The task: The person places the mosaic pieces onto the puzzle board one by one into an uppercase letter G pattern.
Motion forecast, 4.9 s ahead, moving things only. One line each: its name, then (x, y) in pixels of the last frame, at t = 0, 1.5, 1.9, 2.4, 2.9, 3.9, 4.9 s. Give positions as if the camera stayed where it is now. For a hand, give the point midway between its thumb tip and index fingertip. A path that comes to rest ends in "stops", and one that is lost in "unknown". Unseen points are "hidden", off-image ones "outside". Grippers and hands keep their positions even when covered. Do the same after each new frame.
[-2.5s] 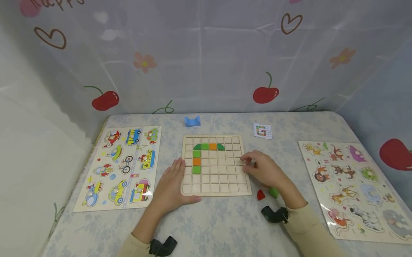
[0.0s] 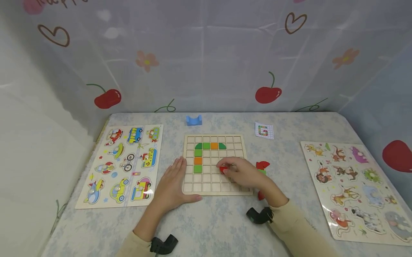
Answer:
red quarter-circle tile: (223, 169) (196, 177) stops
right hand: (222, 170) (197, 178) (198, 179) (198, 180) (219, 175) (263, 174) (265, 175)

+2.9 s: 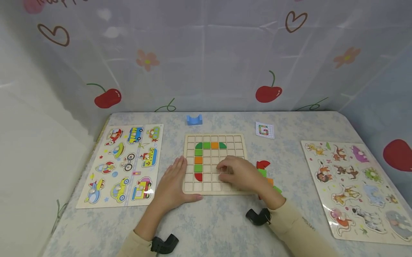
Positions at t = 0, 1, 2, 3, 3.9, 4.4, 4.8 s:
light green square tile: (263, 172) (262, 173) (262, 173) (208, 175) stops
right hand: (220, 174) (264, 174) (266, 175) (210, 176) (211, 181) (245, 179) (267, 183)

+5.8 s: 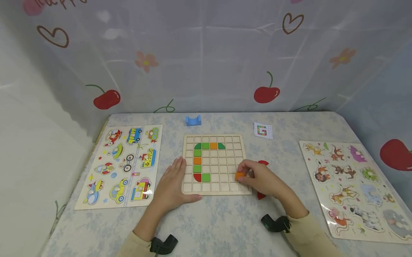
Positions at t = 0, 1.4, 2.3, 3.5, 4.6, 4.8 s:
orange square tile: (239, 176) (215, 177) stops
red quarter-circle tile: (258, 166) (258, 166) (258, 166) (258, 171) (226, 175) (224, 176)
right hand: (240, 177) (217, 179) (258, 166) (258, 173) (226, 178) (225, 179)

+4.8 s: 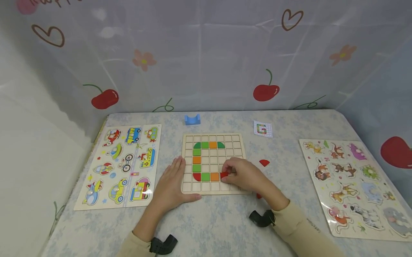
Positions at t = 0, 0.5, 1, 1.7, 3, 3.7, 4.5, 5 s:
light green square tile: hidden hidden hidden (275, 189) (249, 171) (223, 167) stops
right hand: (224, 179) (223, 180) (228, 175) (269, 187) (250, 172) (224, 168) (226, 168) (257, 163)

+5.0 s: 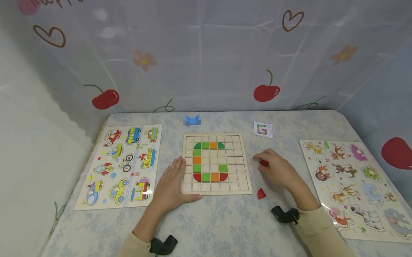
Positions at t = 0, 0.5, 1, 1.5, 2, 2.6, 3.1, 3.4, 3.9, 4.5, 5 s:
red quarter-circle tile: (264, 163) (265, 163) (257, 164) (230, 162) (222, 159) stops
red quarter-circle tile: (261, 194) (261, 194) (261, 194) (261, 194) (261, 194) (261, 194) (261, 194) (261, 194) (260, 189) (259, 182) (235, 164)
right hand: (257, 163) (265, 165) (258, 165) (231, 161) (222, 160) (224, 164) (247, 173) (256, 184) (261, 190) (261, 183) (237, 166)

